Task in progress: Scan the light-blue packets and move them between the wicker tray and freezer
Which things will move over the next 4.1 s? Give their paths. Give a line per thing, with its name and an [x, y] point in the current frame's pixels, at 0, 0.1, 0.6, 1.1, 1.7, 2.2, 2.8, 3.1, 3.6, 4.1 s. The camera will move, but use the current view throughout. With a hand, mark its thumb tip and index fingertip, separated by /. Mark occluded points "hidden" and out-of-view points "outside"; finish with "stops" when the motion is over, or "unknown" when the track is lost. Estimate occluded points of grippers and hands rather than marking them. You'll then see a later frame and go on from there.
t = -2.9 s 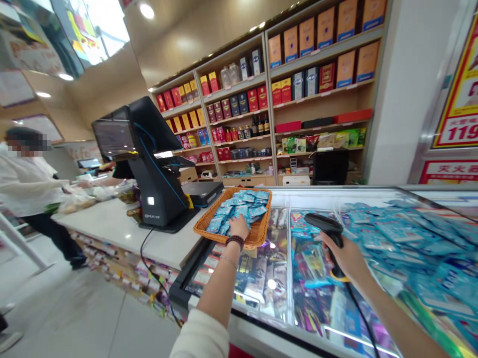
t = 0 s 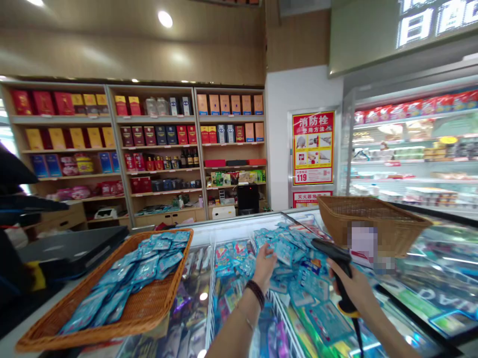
black and yellow barcode scanner: [341, 266] [338, 267] [266, 259] [239, 269] [244, 273] [246, 272] [238, 279] [238, 280] [265, 265] [333, 266]
light-blue packet: hidden hidden hidden [174, 263] [171, 263] [211, 257] [210, 263] [210, 264] [221, 259] [274, 249]
left hand: [279, 252]/[270, 242] [279, 247]/[271, 234] [191, 262]/[194, 250] [169, 268]/[168, 271] [166, 277]/[161, 271] [216, 265]/[214, 262] [210, 276]/[210, 279] [212, 275]/[210, 279] [224, 267]/[221, 269] [276, 255]/[277, 251]
right hand: [327, 259]/[333, 275] [324, 258]/[331, 276] [256, 257]/[263, 270] [228, 268]/[233, 280] [232, 270]/[238, 283] [235, 269]/[240, 281] [226, 279]/[235, 294] [226, 279]/[235, 295] [254, 260]/[262, 275] [319, 255]/[326, 274]

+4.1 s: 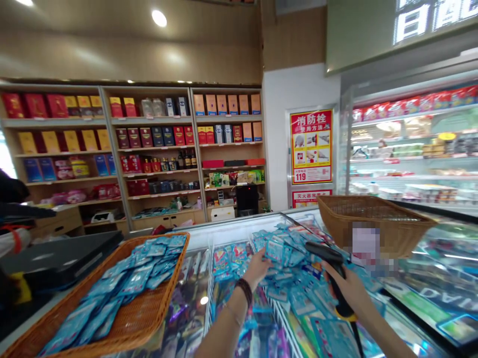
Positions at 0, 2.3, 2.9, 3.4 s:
black and yellow barcode scanner: [335, 271] [238, 285] [231, 290] [267, 270]
right hand: [320, 259]/[328, 279] [224, 283]/[233, 298] [217, 292]/[228, 307] [255, 266]/[263, 280]

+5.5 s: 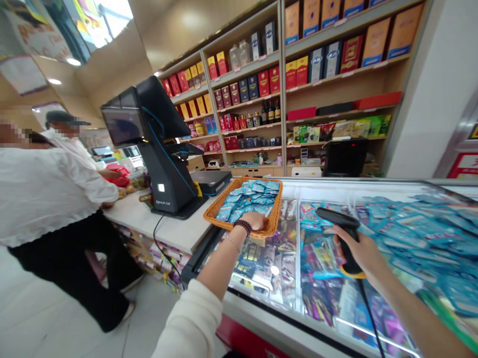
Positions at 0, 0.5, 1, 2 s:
light-blue packet: hidden hidden [262, 199] [298, 210]
right hand: [329, 226]/[337, 240] [328, 226]/[335, 241] [328, 226]/[335, 242] [330, 232]/[344, 249]

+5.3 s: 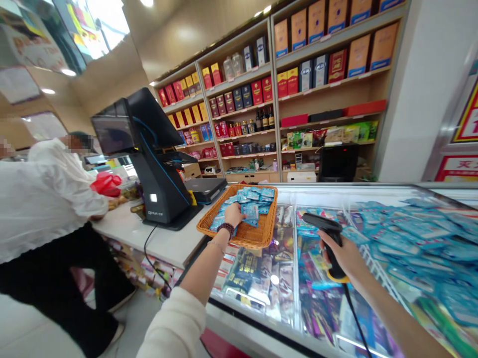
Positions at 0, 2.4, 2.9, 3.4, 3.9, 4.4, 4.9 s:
black and yellow barcode scanner: [332, 239] outside outside [349, 234] [342, 242] [346, 241] [341, 244]
light-blue packet: [249, 211] [363, 221] [400, 215] hidden hidden hidden hidden
light-blue packet: hidden [261, 211] [261, 211] [261, 211] [251, 213] [291, 205] [299, 219]
left hand: [245, 216]/[243, 211] [357, 217]/[349, 213] [397, 221]/[396, 202] [260, 213]/[260, 206] [248, 218]/[245, 210] [294, 210]/[290, 211] [300, 226]/[297, 228]
right hand: [316, 231]/[324, 246] outside outside [332, 227]/[341, 242] [324, 235]/[332, 248] [328, 234]/[334, 249] [325, 237]/[335, 256]

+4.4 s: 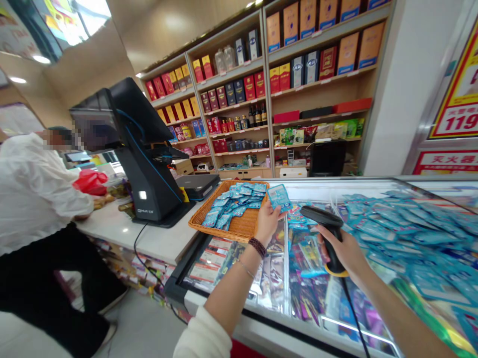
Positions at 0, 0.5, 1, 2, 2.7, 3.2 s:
black and yellow barcode scanner: [331, 231] [327, 233] [324, 234] outside [413, 235] [322, 230]
light-blue packet: [279, 197] [288, 211] [286, 211] [399, 216] hidden hidden
left hand: [284, 204]/[281, 205] [290, 219]/[287, 221] [289, 219]/[287, 223] [378, 223]/[370, 217] [291, 206]/[295, 198] [242, 218]/[240, 209]
right hand: [315, 225]/[321, 239] [312, 228]/[321, 245] [310, 230]/[319, 247] outside [388, 224]/[395, 242] [307, 224]/[315, 238]

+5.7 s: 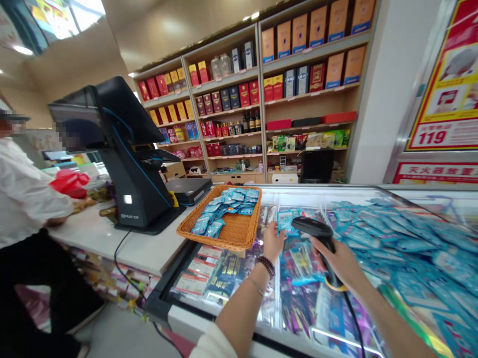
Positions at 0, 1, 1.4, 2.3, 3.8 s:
black and yellow barcode scanner: [323, 242] [341, 242] outside [406, 247] [313, 237]
right hand: [309, 237]/[317, 255] [326, 236]/[334, 253] [457, 249]/[465, 275] [383, 236]/[391, 256] [300, 231]/[307, 248]

